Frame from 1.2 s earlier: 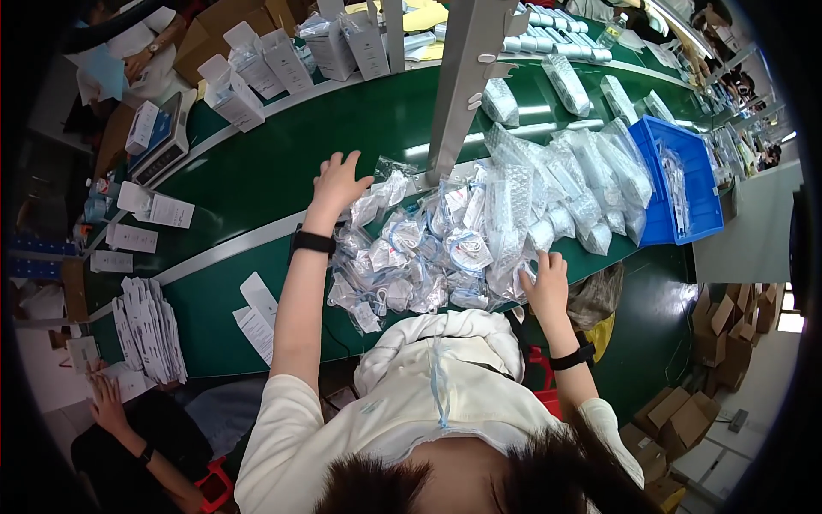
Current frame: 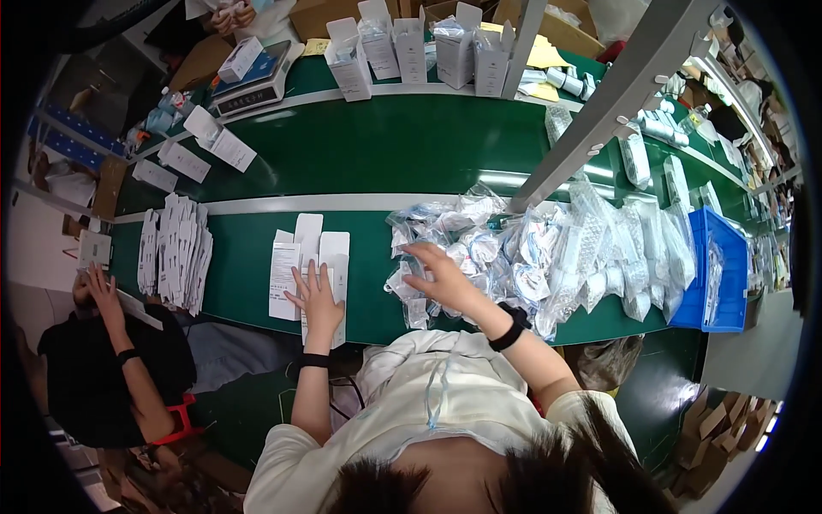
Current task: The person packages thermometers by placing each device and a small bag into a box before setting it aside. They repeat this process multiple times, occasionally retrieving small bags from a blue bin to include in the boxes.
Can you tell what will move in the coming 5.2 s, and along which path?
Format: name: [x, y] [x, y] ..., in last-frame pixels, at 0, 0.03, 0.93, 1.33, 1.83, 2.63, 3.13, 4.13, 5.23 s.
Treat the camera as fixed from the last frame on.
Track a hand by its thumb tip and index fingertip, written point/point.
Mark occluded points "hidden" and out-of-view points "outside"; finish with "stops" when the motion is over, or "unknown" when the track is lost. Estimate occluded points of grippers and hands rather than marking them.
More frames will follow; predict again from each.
white carton box: [333, 285] [335, 283] [415, 218] [422, 215] [417, 210] [350, 220] [359, 220] [370, 212] [386, 120]
white carton box: [285, 276] [285, 276] [285, 276] [285, 276] [285, 276] [285, 276] [285, 276] [285, 276] [414, 259]
bubble-wrapped thermometer: [557, 125] [557, 125] [546, 149] [565, 160] [481, 204] [345, 222] [359, 223] hidden [385, 104]
small clear accessory bag: hidden hidden hidden hidden hidden [470, 219] [360, 217] [366, 200] hidden
left hand: [339, 304]/[321, 266] [343, 304]/[324, 265] [414, 248]/[402, 193] [425, 245]/[412, 196] [434, 247]/[406, 211] [357, 234]/[323, 209] [342, 215]/[336, 210] [340, 203]/[336, 200] [406, 249]/[400, 212]
right hand: [407, 282]/[405, 248] [397, 283]/[399, 249] [550, 136]/[564, 120] [567, 144]/[587, 126] [503, 183]/[541, 178] [484, 222]/[478, 207] [387, 222]/[378, 214] [369, 224]/[382, 167] [571, 213]/[559, 203]

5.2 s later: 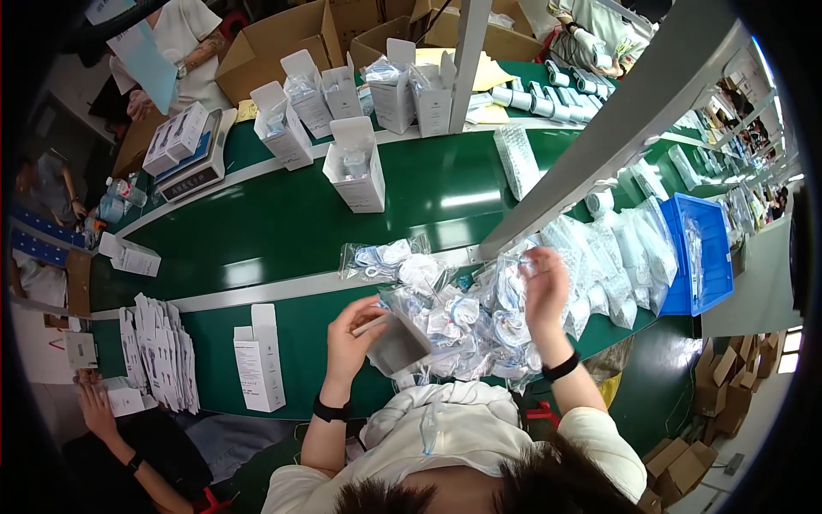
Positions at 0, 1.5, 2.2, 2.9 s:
white carton box: [397, 342] [331, 317] [320, 323] [312, 320]
bubble-wrapped thermometer: [518, 161] [332, 335] [303, 341] [300, 339]
small clear accessory bag: hidden hidden [377, 308] [312, 349]
left hand: [386, 335]/[372, 294] [372, 342]/[317, 333] [336, 346]/[298, 333] [311, 333]/[306, 327]
right hand: [551, 260]/[536, 250] [367, 317]/[350, 281] [392, 310]/[377, 297] [329, 370]/[320, 361]

